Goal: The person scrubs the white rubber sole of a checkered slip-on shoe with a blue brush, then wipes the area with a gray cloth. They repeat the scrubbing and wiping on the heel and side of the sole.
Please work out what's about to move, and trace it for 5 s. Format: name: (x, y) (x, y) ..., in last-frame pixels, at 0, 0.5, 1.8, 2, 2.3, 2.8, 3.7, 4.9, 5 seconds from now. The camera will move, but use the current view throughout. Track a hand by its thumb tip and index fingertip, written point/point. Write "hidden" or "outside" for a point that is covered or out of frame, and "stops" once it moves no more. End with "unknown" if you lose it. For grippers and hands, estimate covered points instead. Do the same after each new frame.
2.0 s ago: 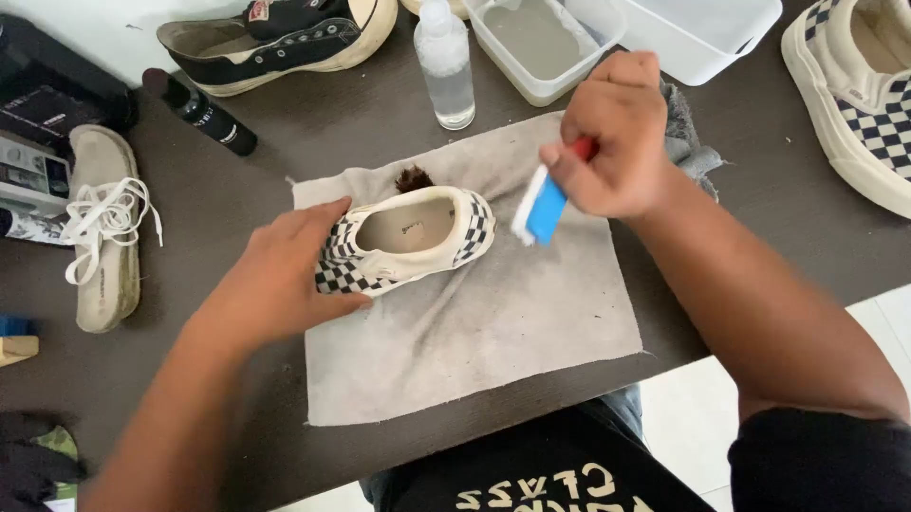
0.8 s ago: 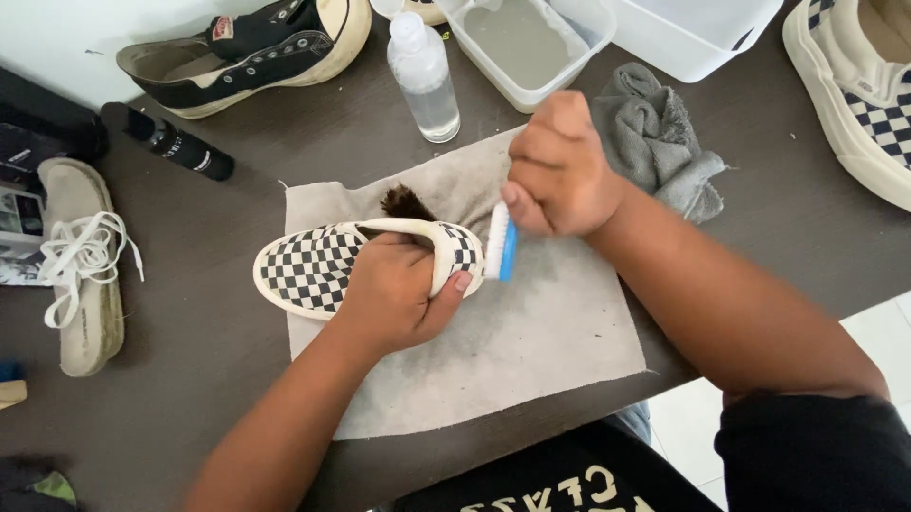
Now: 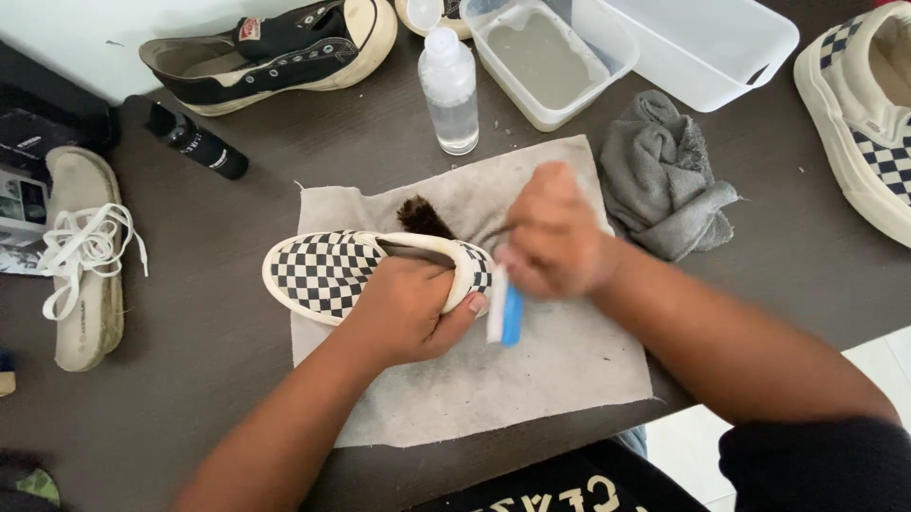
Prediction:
blue brush with white bristles: (505, 302) (505, 291) (493, 316) (513, 276) (506, 287) (493, 317) (516, 255) (514, 251) (505, 302)
right hand: (497, 257)/(522, 255) (508, 232)/(537, 248) (507, 263)/(528, 266) (530, 227)/(549, 231) (527, 247)/(544, 245) (500, 283)/(525, 282) (537, 214)/(553, 214) (506, 188)/(536, 206) (478, 240)/(509, 251)

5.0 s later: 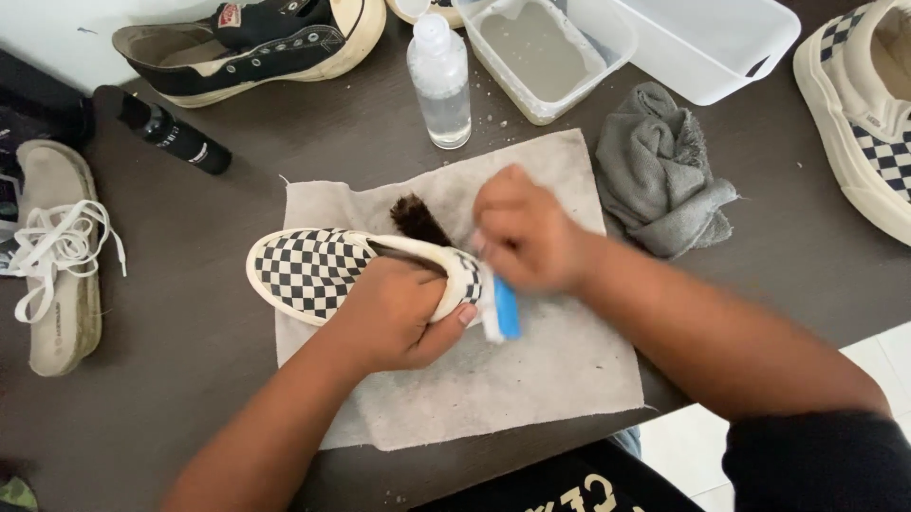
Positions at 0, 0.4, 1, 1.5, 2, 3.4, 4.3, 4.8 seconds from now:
blue brush with white bristles: (500, 302) (506, 284) (502, 283) (509, 315) (502, 259) (504, 297) (482, 316) (504, 257)
left hand: (469, 301)/(433, 318) (472, 301)/(435, 318) (472, 305)/(436, 320) (477, 300)/(437, 318) (478, 301)/(436, 322) (474, 297)/(430, 320) (470, 275)/(434, 303) (465, 265)/(433, 294)
right hand: (471, 238)/(504, 249) (483, 221)/(518, 232) (481, 218)/(514, 234) (464, 248)/(489, 264) (481, 195)/(504, 211) (496, 245)/(500, 239) (489, 256)/(517, 261) (525, 201)/(547, 226)

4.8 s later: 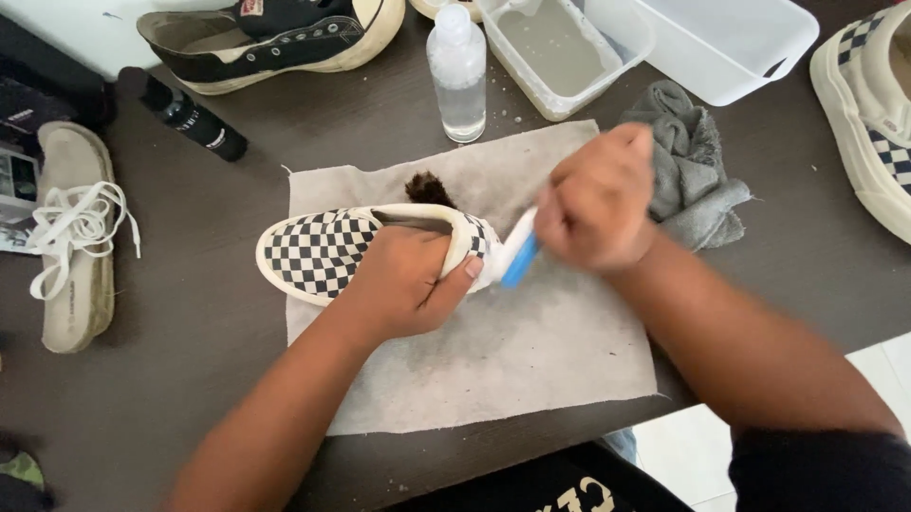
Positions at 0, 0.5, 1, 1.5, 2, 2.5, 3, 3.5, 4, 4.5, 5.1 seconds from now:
blue brush with white bristles: (518, 250) (477, 299) (497, 274) (510, 249) (509, 251) (506, 255) (514, 249) (478, 319) (501, 259) (516, 237) (512, 242)
right hand: (541, 195)/(562, 221) (486, 257)/(509, 264) (524, 209)/(540, 224) (530, 197)/(548, 219) (526, 182)/(554, 211) (526, 187)/(557, 217) (522, 194)/(553, 222) (487, 245)/(519, 264) (516, 197)/(548, 222) (527, 183)/(560, 211) (519, 185)/(551, 211)

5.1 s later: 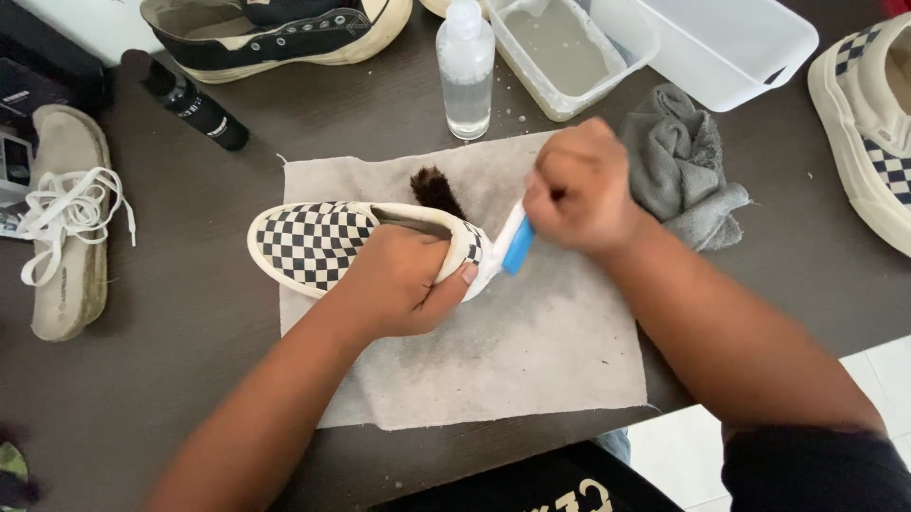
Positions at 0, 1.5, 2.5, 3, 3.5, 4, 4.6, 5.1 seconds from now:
checkered slip-on shoe: (369, 249) (381, 231) (380, 232) (368, 241) stops
blue brush with white bristles: (515, 238) (501, 253) (498, 227) (499, 236) (502, 254) (498, 257) (496, 227) (496, 229)
right hand: (525, 180)/(555, 207) (489, 189)/(511, 204) (478, 190)/(492, 199) (486, 190)/(504, 202) (481, 199)/(502, 217) (483, 196)/(498, 214) (487, 182)/(497, 197) (486, 189)/(493, 203)

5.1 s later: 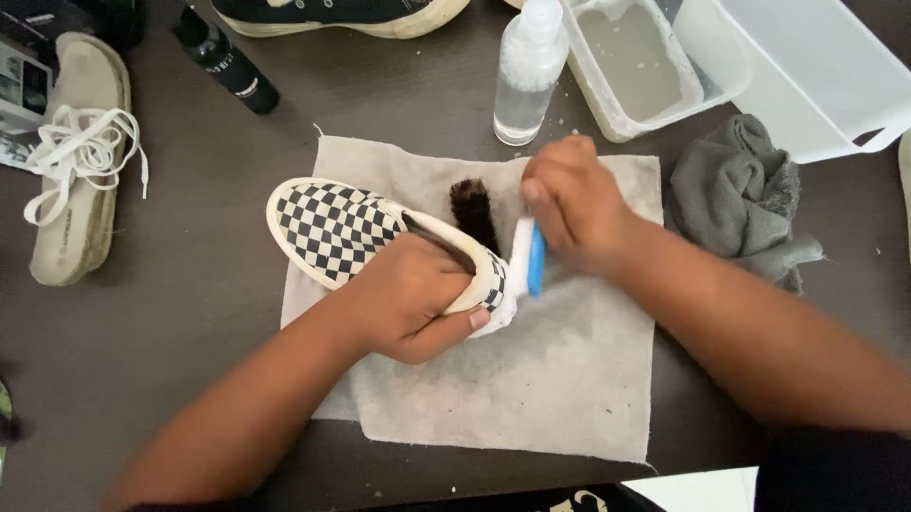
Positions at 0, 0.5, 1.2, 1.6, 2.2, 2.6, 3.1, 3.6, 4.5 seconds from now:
blue brush with white bristles: (528, 255) (528, 260) (529, 253) (523, 301) (528, 251) (524, 282) (524, 276) (524, 279) (516, 291)
right hand: (527, 212)/(529, 224) (526, 210)/(525, 223) (531, 224)/(529, 226) (516, 242)/(520, 247) (527, 212)/(526, 217) (520, 229)/(524, 232) (529, 230)/(527, 232) (527, 230)/(529, 235) (534, 230)/(533, 234)

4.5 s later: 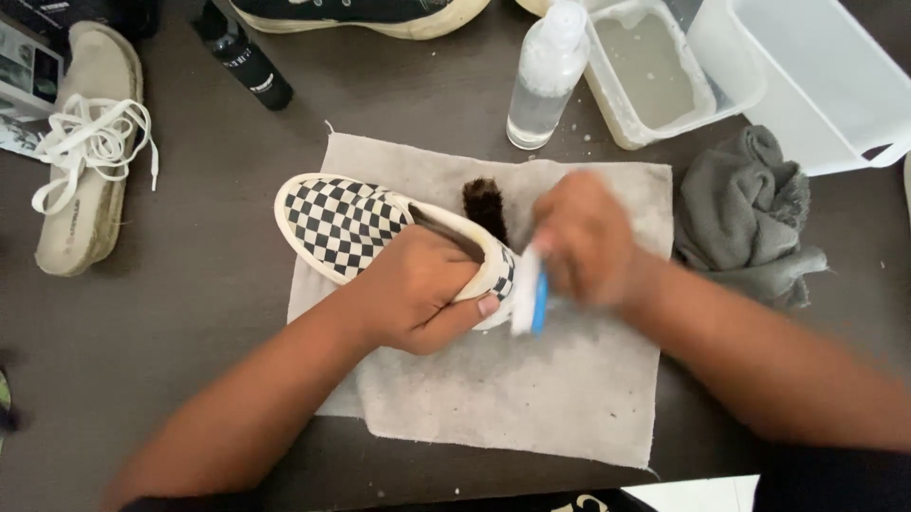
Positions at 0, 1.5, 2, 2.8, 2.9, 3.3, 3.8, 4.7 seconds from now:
blue brush with white bristles: (530, 292) (528, 308) (526, 308) (534, 276) (539, 269) (534, 291) (533, 293) (530, 284)
right hand: (552, 231)/(548, 235) (545, 221)/(550, 223) (546, 254)/(548, 259) (545, 243)/(545, 243) (543, 226)/(546, 225) (537, 253)/(543, 247) (532, 249)/(538, 243) (547, 229)/(546, 231)

